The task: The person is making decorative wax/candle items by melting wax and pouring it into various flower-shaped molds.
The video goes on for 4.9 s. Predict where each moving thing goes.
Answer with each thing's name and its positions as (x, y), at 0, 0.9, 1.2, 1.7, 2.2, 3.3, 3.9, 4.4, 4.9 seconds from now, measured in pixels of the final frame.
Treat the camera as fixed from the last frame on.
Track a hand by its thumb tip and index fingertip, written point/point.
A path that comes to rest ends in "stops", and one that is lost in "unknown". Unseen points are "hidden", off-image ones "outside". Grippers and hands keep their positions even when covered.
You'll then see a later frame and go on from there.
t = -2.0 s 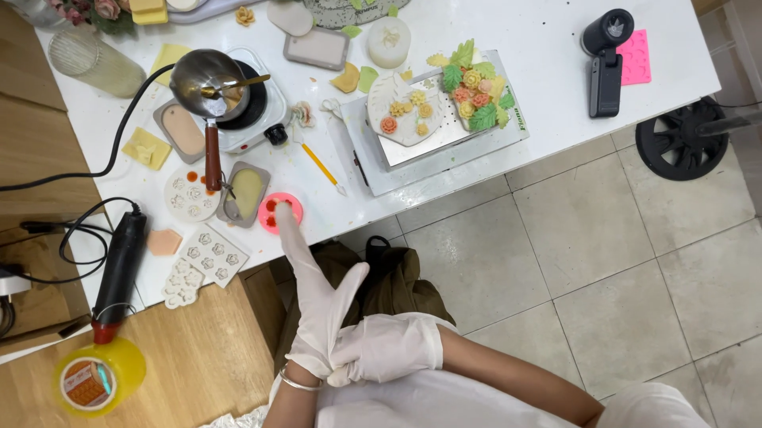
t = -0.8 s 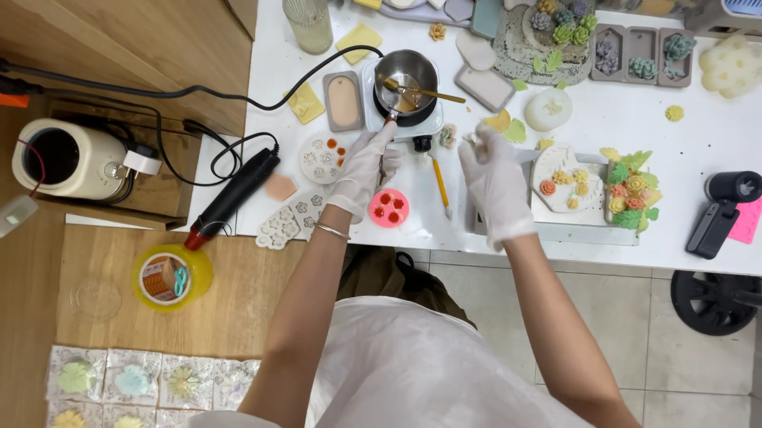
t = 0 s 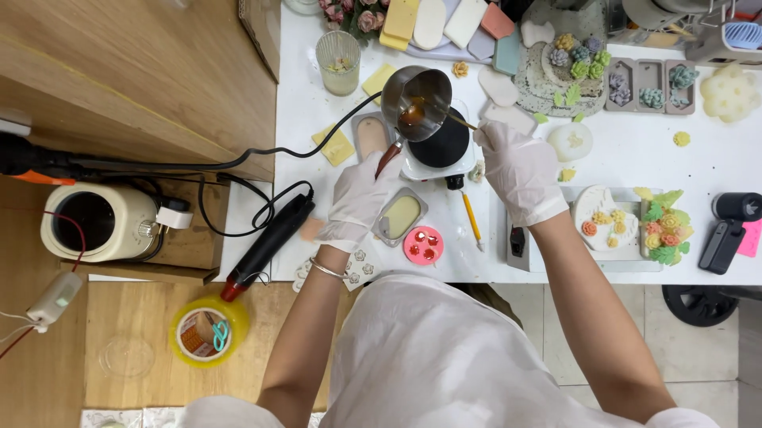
small steel saucepan with wooden handle: (416, 103) (325, 57) (344, 58) (325, 65) (315, 44) (332, 35) stops
long gold spoon: (456, 119) (398, 78) (394, 78) (377, 79) (370, 52) (357, 53) (363, 49) (365, 46) (367, 57)
left hand: (399, 160)/(391, 166) (319, 111)/(315, 127) (329, 116)/(335, 133) (315, 119)/(320, 136) (312, 97)/(310, 99) (316, 86)/(304, 86) stops
right hand: (479, 136)/(483, 135) (437, 101)/(436, 101) (424, 97)/(427, 96) (416, 104)/(415, 100) (411, 75)/(411, 75) (389, 61)/(387, 52) (401, 63)/(393, 40) (397, 59)/(394, 39) (405, 77)/(401, 68)

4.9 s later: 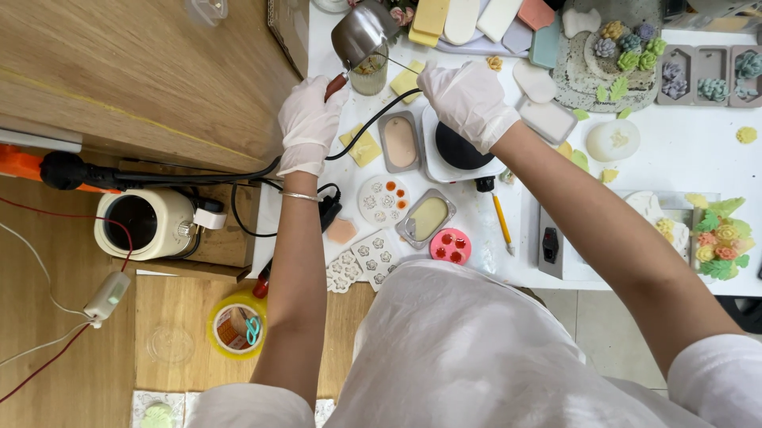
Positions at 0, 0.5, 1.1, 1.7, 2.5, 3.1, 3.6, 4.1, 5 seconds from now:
small steel saucepan with wooden handle: (363, 36) (360, 32) (362, 34) (362, 26) (363, 30) (365, 29) (364, 27) (429, 52) (443, 37)
long gold spoon: (400, 64) (399, 65) (398, 58) (444, 51) (525, 222) (533, 234) stops
crumpled white tissue: hidden hidden (542, 178) (542, 178) (542, 178) (550, 162) (554, 151) (451, 57) (496, 135)
left hand: (344, 91)/(332, 91) (345, 92)/(331, 96) (348, 90)/(340, 88) (356, 89)/(350, 89) (360, 95)/(349, 98) (360, 94)/(351, 96) (361, 90)/(353, 92) (410, 117)/(405, 130) (420, 116)/(403, 121)
right hand: (439, 84)/(436, 76) (434, 95)/(426, 64) (428, 92)/(431, 72) (472, 98)/(454, 112) (515, 256)/(506, 262) (541, 176)/(544, 170) (543, 168)/(542, 164) (464, 78)/(460, 61) (508, 136)/(503, 130)

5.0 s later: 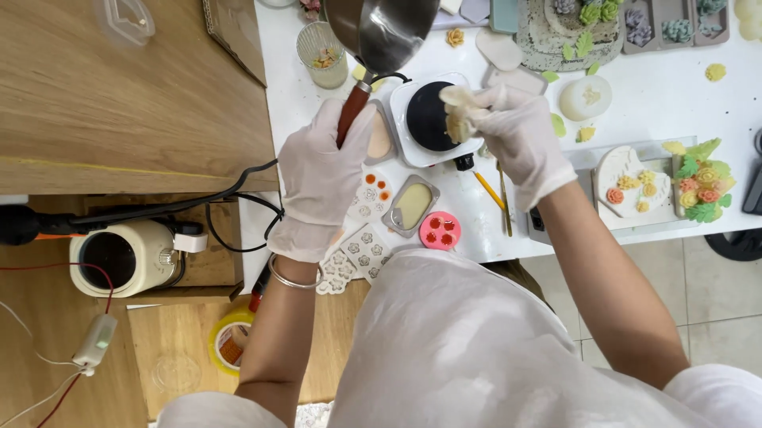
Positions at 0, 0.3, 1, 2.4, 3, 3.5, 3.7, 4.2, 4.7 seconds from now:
small steel saucepan with wooden handle: (381, 26) (437, 69) (424, 119) (429, 153) (479, 176) (532, 172) (591, 202) (604, 212) (531, 182)
crumpled white tissue: (458, 113) (520, 139) (556, 210) (529, 248) (534, 194) (538, 145) (585, 196) (602, 211) (521, 214)
left hand: (373, 111)/(358, 118) (418, 155)/(403, 168) (416, 196)/(410, 209) (421, 228)/(413, 238) (484, 257)/(467, 255) (513, 254)/(489, 253) (558, 272)/(530, 271) (557, 274)/(526, 265) (501, 246)/(478, 251)
right hand: (469, 112)/(464, 108) (526, 143)/(523, 118) (572, 217)/(562, 196) (541, 235)/(532, 237) (491, 170)/(492, 161) (525, 174)/(530, 161) (568, 212)/(566, 211) (581, 225)/(581, 222) (535, 224)/(529, 210)

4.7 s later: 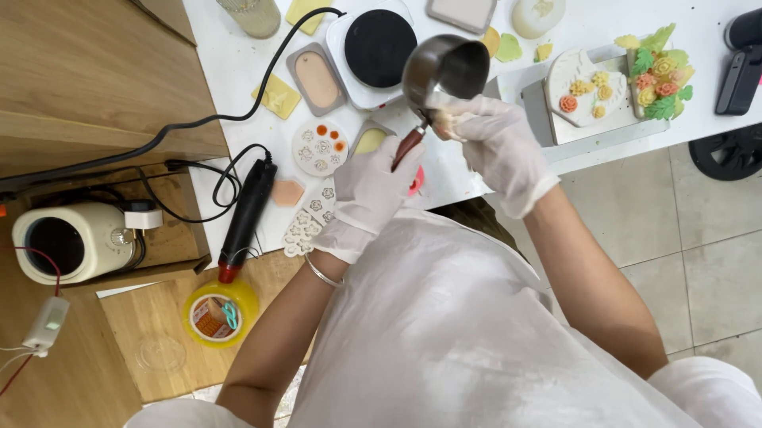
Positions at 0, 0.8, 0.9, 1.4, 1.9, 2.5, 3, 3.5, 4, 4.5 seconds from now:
small steel saucepan with wooden handle: (445, 76) (433, 102) (428, 103) (440, 113) (381, 29) stops
crumpled white tissue: (446, 119) hidden hidden hidden (438, 115) (422, 113) (446, 159) (455, 155) stops
small pale yellow wax scrap: (275, 99) (275, 99) (275, 99) (275, 99) (275, 99) (275, 99) (278, 64) (325, 74) (389, 43) (389, 43)
left hand: (422, 150)/(404, 162) (415, 171)/(410, 180) (415, 169)/(408, 175) (410, 172)/(393, 174) (367, 75)/(380, 97) (318, 87)/(335, 96) (280, 70)/(277, 79) (316, 63)/(316, 52) outside/(318, 7) (299, 110)/(277, 96)
right hand: (456, 123)/(448, 108) (428, 112)/(426, 106) (436, 111)/(433, 102) (439, 120)/(439, 116) (419, 99)/(425, 101) (402, 95)/(413, 100) (433, 153)/(428, 146) (470, 164)/(460, 153) (480, 115)/(475, 108) (441, 142)/(438, 132)

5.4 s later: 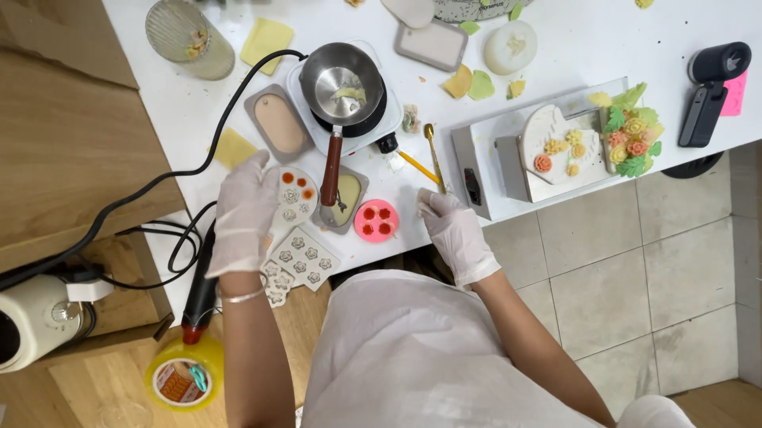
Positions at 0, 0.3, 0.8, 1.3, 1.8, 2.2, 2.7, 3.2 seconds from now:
gray oval mold with pale yellow wax: (342, 200) (342, 200) (342, 200) (333, 204) (328, 236) (278, 265) (295, 211) (324, 161)
orange-yellow wax fragment: (457, 81) (460, 70) (434, 102) (405, 129) stops
left hand: (275, 172)/(261, 151) (272, 178)/(260, 162) (248, 197)/(237, 188) (325, 235)/(307, 239) (299, 266)/(299, 263) (270, 325)/(255, 343) (295, 280)/(264, 279) (294, 228)/(285, 194)
right hand: (422, 206)/(418, 194) (449, 95)/(451, 90) (440, 95)/(444, 105) (378, 161)/(378, 159) (348, 218)/(345, 211) (275, 332)/(258, 290) (302, 281)/(279, 230) (338, 206)/(334, 192)

